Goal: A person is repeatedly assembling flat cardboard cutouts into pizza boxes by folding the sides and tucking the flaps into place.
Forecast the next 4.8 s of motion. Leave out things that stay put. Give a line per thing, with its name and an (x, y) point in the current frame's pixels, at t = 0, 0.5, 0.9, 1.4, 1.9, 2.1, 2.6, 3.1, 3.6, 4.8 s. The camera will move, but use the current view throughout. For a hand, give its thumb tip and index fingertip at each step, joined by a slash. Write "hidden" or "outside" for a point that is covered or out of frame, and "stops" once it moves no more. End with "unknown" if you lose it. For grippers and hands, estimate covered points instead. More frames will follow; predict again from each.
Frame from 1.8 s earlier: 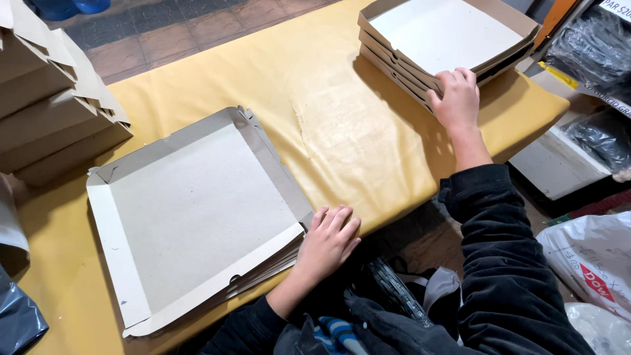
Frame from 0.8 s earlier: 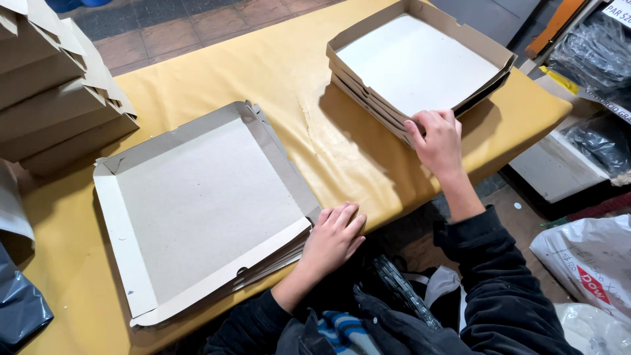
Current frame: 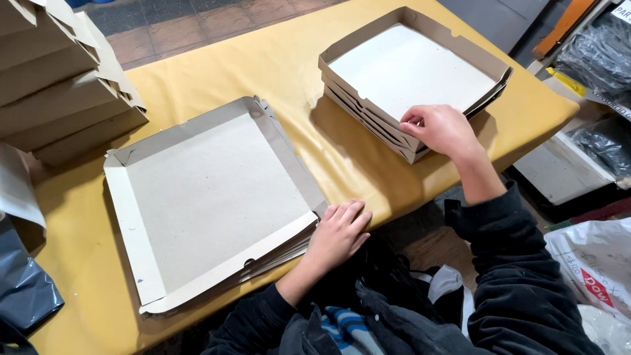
cardboard pizza box tray: (412, 69) (410, 68) (379, 59) (265, 106) (201, 183) (207, 186) stops
left hand: (368, 237)/(370, 215) (367, 236)/(369, 217) (370, 237)/(373, 230) (346, 254)/(352, 247) (318, 260)/(324, 254) (304, 235)/(304, 215) (306, 214)/(306, 199) (303, 210)/(305, 195) (267, 233)/(260, 223) (162, 250)/(177, 244)
right hand: (404, 124)/(404, 123) (393, 111)/(395, 109) (393, 94)/(397, 89) (330, 151)/(332, 149) (285, 220)/(279, 217) (291, 223)/(289, 214) (310, 202)/(303, 195) (312, 201)/(303, 190) (313, 198)/(298, 198) (208, 282)/(200, 279)

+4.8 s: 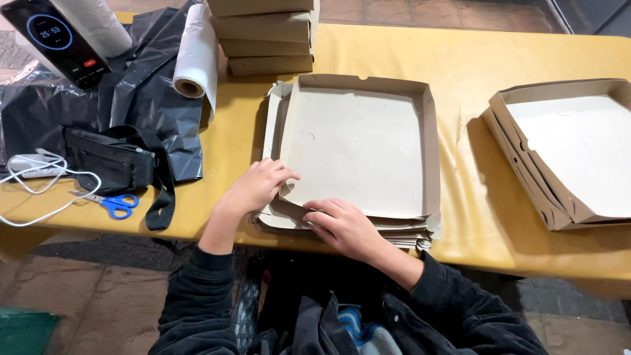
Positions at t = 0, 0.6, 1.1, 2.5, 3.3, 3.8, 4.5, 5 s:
cardboard pizza box tray: (357, 149) (357, 148) (354, 148) (332, 174) (343, 162) (344, 156) (337, 152) (336, 151)
left hand: (282, 179)/(294, 181) (295, 192)/(292, 183) (342, 213)/(337, 207) (292, 223)/(301, 223) (275, 187)/(286, 176) (319, 197)/(327, 188) (401, 211)/(398, 208) (405, 208)/(399, 206)
right hand: (310, 225)/(306, 218) (328, 219)/(319, 218) (381, 215)/(378, 210) (412, 217)/(406, 211) (405, 209)/(405, 208) (374, 211)/(375, 208) (416, 204)/(414, 197) (417, 204)/(416, 192)

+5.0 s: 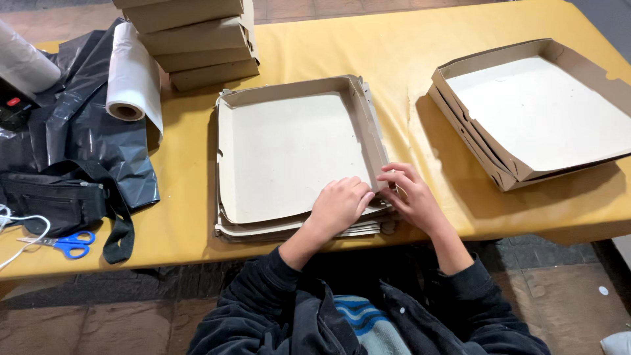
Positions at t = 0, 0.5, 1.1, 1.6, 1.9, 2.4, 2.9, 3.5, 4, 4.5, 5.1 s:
cardboard pizza box tray: (294, 151) (302, 155) (314, 163) (307, 162) (302, 157) (306, 147) (305, 146) (298, 153) stops
left hand: (370, 195)/(366, 194) (372, 208)/(365, 210) (360, 226)/(357, 228) (312, 238)/(316, 238) (273, 227)/(279, 227) (251, 212)/(251, 210) (272, 211)/(278, 208) (360, 203)/(362, 195) (375, 199)/(379, 191) (374, 199)/(375, 190) (277, 212)/(272, 196)
right hand: (380, 190)/(377, 178) (396, 180)/(385, 177) (398, 193)/(394, 190) (395, 180)/(388, 177) (395, 170)/(390, 168) (394, 188)/(389, 179) (400, 185)/(400, 171) (384, 200)/(384, 190) (385, 200)/(385, 190) (390, 191)/(392, 189) (389, 193)/(399, 194)

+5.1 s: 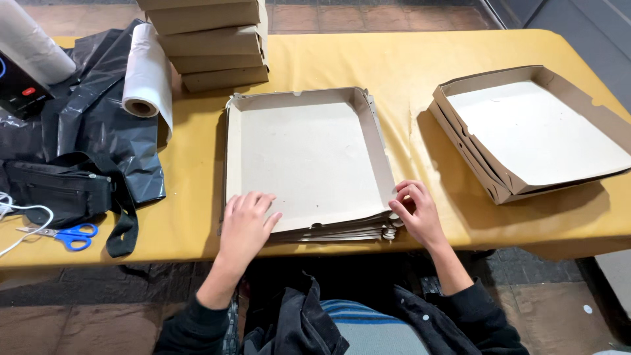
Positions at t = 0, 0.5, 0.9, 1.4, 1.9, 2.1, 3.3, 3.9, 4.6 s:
left hand: (279, 215)/(274, 199) (269, 222)/(253, 199) (270, 223)/(250, 197) (271, 224)/(250, 196) (266, 217)/(251, 190) (258, 210)/(249, 188) (264, 139)/(259, 120) (264, 156)/(256, 132) (277, 204)/(276, 171)
right hand: (388, 201)/(398, 203) (390, 209)/(388, 191) (384, 216)/(386, 190) (382, 222)/(390, 191) (392, 213)/(389, 188) (396, 200)/(386, 181) (364, 145)/(360, 126) (370, 153)/(365, 136) (392, 191)/(388, 175)

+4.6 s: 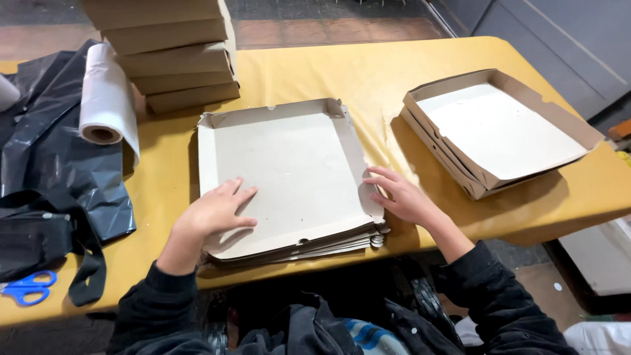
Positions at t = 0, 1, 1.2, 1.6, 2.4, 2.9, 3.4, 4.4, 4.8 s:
cardboard pizza box tray: (500, 126) (503, 124) (509, 122) (499, 91) (293, 143) (286, 165) (284, 164) (281, 167) (280, 176)
left hand: (258, 223)/(254, 189) (395, 248)/(404, 229) (395, 252)/(403, 233) (378, 241)/(386, 219) (363, 254)/(369, 242) (356, 222)/(356, 218) (353, 212)/(355, 205) (206, 220)/(217, 224) (208, 234)/(220, 236)
right hand: (372, 198)/(366, 183) (487, 181)/(493, 178) (495, 176)/(500, 177) (483, 172)/(489, 170) (370, 204)/(368, 200) (365, 219)/(362, 218) (361, 223)/(362, 212) (280, 242)/(274, 231) (254, 253)/(245, 241)

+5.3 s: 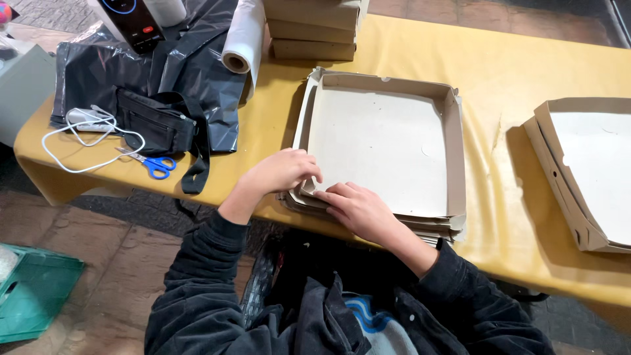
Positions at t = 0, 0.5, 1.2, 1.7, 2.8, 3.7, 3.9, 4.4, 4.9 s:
left hand: (309, 176)/(314, 181) (324, 140)/(326, 133) (334, 82)/(336, 77) (325, 78)/(333, 80) (334, 93)/(329, 74) (403, 99)/(408, 88) (423, 104)/(435, 94) (444, 95)/(445, 96) (444, 98)/(448, 98)
right hand: (328, 209)/(318, 194) (332, 228)/(323, 208) (334, 223)/(326, 207) (335, 225)/(322, 206) (336, 227)/(325, 207) (436, 183)/(434, 172) (437, 192)/(437, 177) (438, 200)/(438, 183) (441, 199)/(442, 186)

